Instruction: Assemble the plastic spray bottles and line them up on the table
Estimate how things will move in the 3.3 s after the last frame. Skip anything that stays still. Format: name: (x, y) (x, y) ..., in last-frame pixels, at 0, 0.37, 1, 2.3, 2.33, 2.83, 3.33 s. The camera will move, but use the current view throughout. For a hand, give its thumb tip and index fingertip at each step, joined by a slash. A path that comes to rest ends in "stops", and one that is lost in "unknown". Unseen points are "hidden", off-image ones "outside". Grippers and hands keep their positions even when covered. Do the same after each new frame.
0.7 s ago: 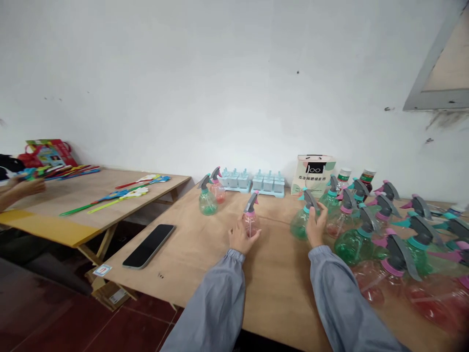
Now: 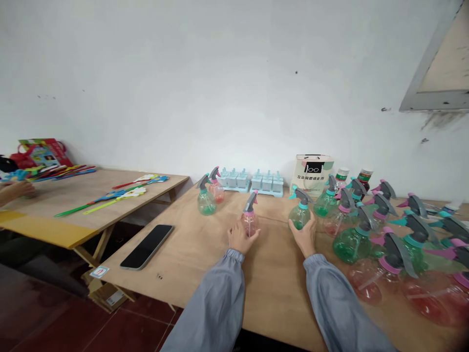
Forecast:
green spray bottle with teal and grey trigger: (300, 213) (300, 213) (301, 201) (304, 196) stops
pink spray bottle with pink and grey trigger: (250, 219) (250, 219) (250, 220) (251, 220) (252, 220) (280, 239) (286, 243)
left hand: (256, 230)/(242, 213) (256, 230)/(242, 213) (256, 231)/(241, 214) (259, 232)/(244, 214) (259, 232)/(245, 214) (280, 249)/(267, 226) (215, 200)/(201, 195)
right hand: (290, 220)/(309, 210) (293, 220)/(311, 214) (292, 210)/(310, 204) (294, 206)/(311, 205) (294, 207)/(310, 206) (274, 227)/(285, 209) (280, 228)/(283, 213)

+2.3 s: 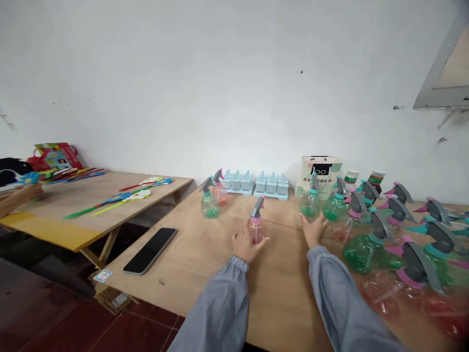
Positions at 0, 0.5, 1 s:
pink spray bottle with pink and grey trigger: (256, 225) (287, 246) (293, 251)
left hand: (265, 237)/(249, 218) (286, 257)/(272, 231) (219, 203)/(205, 198)
right hand: (300, 211)/(318, 210) (280, 232)/(291, 214) (287, 234)/(289, 218)

